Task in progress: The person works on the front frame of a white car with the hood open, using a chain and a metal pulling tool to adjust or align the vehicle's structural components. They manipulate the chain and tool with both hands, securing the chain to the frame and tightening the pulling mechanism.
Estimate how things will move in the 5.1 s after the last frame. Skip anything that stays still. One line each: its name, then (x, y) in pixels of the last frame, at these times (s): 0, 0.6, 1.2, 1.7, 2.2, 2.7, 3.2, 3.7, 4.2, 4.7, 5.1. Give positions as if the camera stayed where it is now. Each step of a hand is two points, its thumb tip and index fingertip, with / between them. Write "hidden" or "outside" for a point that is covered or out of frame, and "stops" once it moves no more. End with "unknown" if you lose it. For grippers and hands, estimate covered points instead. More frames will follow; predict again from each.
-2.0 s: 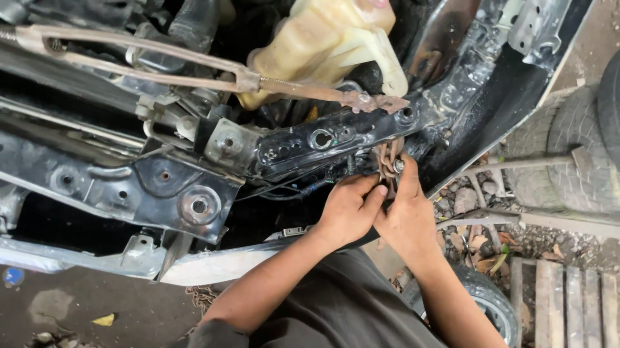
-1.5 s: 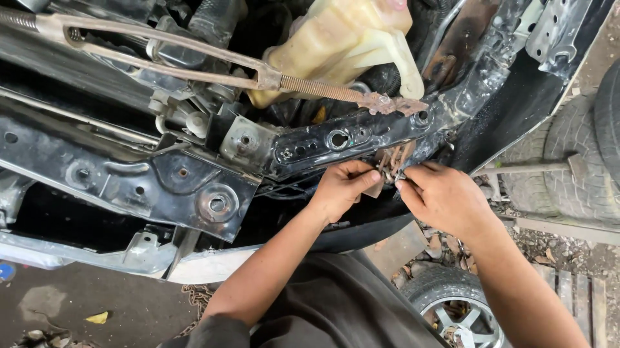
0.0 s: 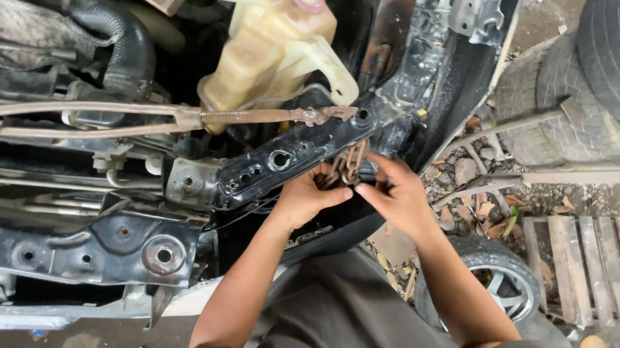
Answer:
rusty metal chain: (345, 166) (351, 161) (348, 165) (349, 162) (352, 162) (353, 163) (355, 163) (362, 165) stops
rusty metal plate with bolt: (365, 178) (371, 170) (368, 166) (391, 168) (373, 173) (364, 171) (370, 170) (378, 168) (383, 162) (376, 168) (374, 173)
left hand: (348, 194)/(341, 179) (344, 190)/(335, 183) (342, 190)/(338, 172) (352, 188)/(343, 177) (359, 188)/(343, 184) (342, 176)/(350, 180) (344, 169)/(347, 156) (361, 179)/(369, 164) (359, 174)/(363, 170) stops
right hand: (363, 188)/(369, 158) (374, 169)/(380, 152) (381, 158)/(383, 142) (396, 171)/(387, 156) (365, 179)/(378, 169) (373, 177)/(373, 170) (374, 174)/(368, 163) (390, 166)/(363, 169) (393, 156)/(369, 165) (388, 162)/(361, 173) (376, 175)/(378, 160)

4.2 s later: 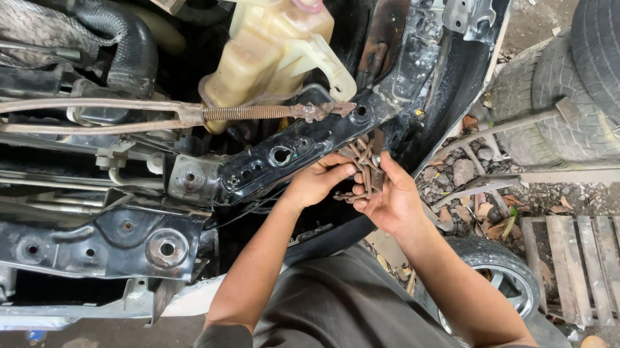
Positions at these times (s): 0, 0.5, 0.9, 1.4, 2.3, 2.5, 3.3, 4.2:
rusty metal chain: (360, 164) (357, 166) (358, 164) (350, 163) (347, 152) (347, 156) (354, 162) (353, 161)
rusty metal plate with bolt: (377, 160) (370, 166) (369, 171) (356, 173) hidden hidden (377, 181) (361, 182)
left hand: (354, 173)/(359, 168) (352, 172)/(355, 171) (352, 170)/(355, 167) (365, 197)/(338, 170) (316, 177)/(330, 194) (318, 173)/(336, 176) (348, 174)/(343, 164) (346, 167)/(345, 157)
right hand: (387, 154)/(364, 164) (382, 160)/(356, 172) (370, 173)/(372, 158) (366, 178)/(364, 170) (323, 193)/(326, 185) (325, 207)/(325, 197) (363, 177)/(374, 163) (369, 186)/(365, 166)

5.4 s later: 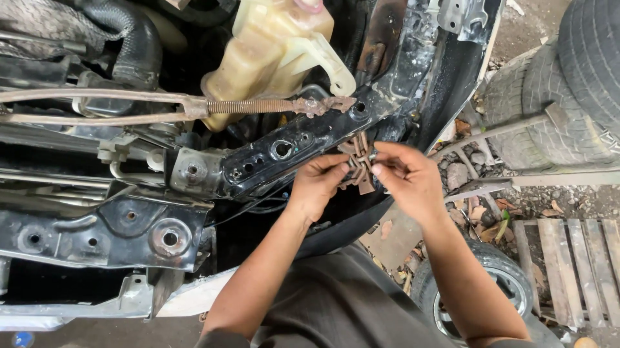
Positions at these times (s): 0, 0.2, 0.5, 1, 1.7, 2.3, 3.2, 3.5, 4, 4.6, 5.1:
rusty metal chain: (356, 159) (355, 161) (356, 158) (350, 149) (349, 146) (352, 152) (349, 157) (351, 155) (351, 158) (358, 152) (362, 158)
rusty metal plate with bolt: (367, 172) (363, 176) (359, 177) (366, 165) (365, 163) (371, 165) (359, 165) (362, 162) (364, 159) (362, 172) (371, 173)
left hand: (346, 169)/(349, 159) (343, 167)/(346, 163) (343, 161)/(347, 165) (367, 166)/(357, 165) (363, 162)/(354, 161) (358, 172)/(347, 154) (359, 176)/(336, 150) (360, 175)/(340, 152) (358, 175)/(345, 154) (356, 152)/(349, 164) (353, 156)/(359, 169)
right hand: (375, 168)/(376, 146) (369, 167)/(371, 153) (362, 173)/(372, 161) (364, 202)/(370, 201) (342, 178)/(337, 173) (378, 176)/(387, 151) (362, 168)/(367, 162) (377, 165)/(380, 160) (372, 144)/(380, 141) (396, 152)/(392, 146) (376, 150)/(373, 152)

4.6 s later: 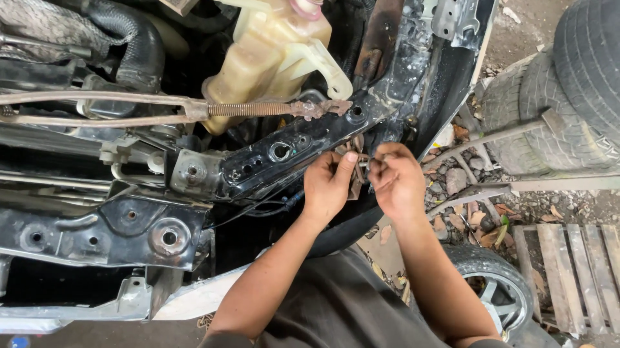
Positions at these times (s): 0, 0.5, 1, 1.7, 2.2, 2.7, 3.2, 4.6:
rusty metal chain: (356, 155) (360, 160) (360, 159) (345, 157) (347, 165) (342, 156) (347, 149) (347, 155)
rusty metal plate with bolt: (359, 174) (368, 175) (372, 175) (354, 176) (348, 179) (352, 167) (355, 164) (344, 173)
left hand: (354, 154)/(347, 166) (351, 158)/(357, 171) (353, 158)/(355, 170) (341, 170)/(341, 166) (340, 158)/(344, 167) (354, 173)/(346, 165) (353, 163)/(351, 145) (343, 165)/(347, 152)
right hand: (394, 155)/(390, 149) (374, 153)/(371, 154) (379, 154)/(380, 155) (349, 178)/(353, 172) (365, 161)/(373, 161) (356, 169)/(353, 160) (361, 171)/(362, 156) (347, 176)/(348, 166)

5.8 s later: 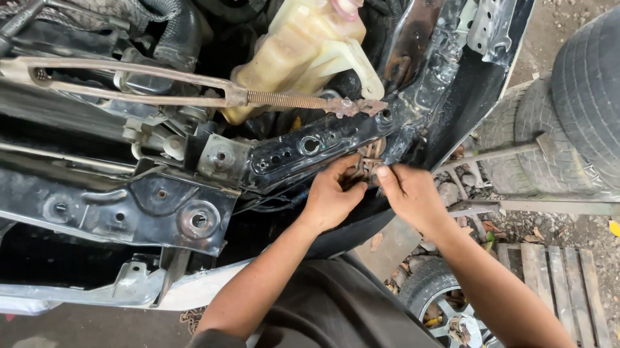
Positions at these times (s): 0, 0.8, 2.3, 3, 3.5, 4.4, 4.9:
rusty metal chain: (369, 159) (368, 163) (374, 159) (374, 179) (369, 164) (368, 164) (364, 163)
Y-shaped socket wrench: (41, 3) (41, 3) (41, 3) (144, 54) (427, 195) (423, 186) (413, 197)
left hand: (365, 185)/(360, 157) (366, 188)/(358, 156) (383, 178)/(360, 156) (385, 197)/(364, 173) (376, 186)/(356, 155) (374, 187)/(355, 165) (372, 184)/(350, 153)
right hand: (381, 170)/(378, 190) (374, 176)/(386, 181) (206, 114)/(206, 104) (157, 61)/(109, 29) (428, 200)/(421, 192) (431, 200)/(412, 186) (415, 208)/(396, 186)

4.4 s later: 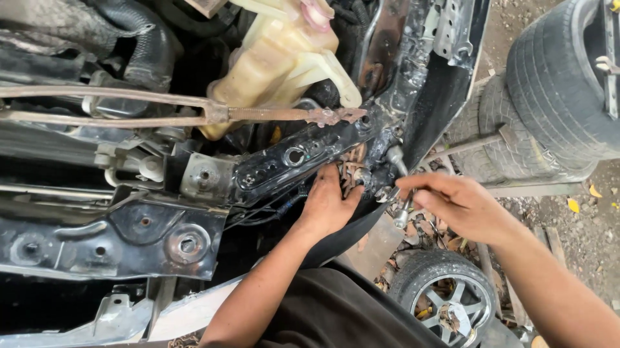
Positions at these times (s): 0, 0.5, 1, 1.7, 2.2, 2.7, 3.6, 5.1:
Y-shaped socket wrench: (409, 184) (401, 196) (396, 194) (406, 197) (404, 199) (393, 197) (400, 200) (404, 204)
left hand: (360, 188)/(340, 168) (358, 186)/(334, 156) (356, 187)/(333, 169) (358, 184)/(337, 166) (358, 185)/(336, 172) (358, 185)/(341, 172) (364, 196)/(339, 159) (370, 217)/(341, 174)
right hand: (418, 197)/(398, 185) (403, 206)/(383, 187) (400, 199)/(386, 184) (390, 185)/(376, 177) (397, 199)/(375, 179) (384, 210)/(369, 184) (387, 199)/(379, 180) (394, 205)/(387, 183)

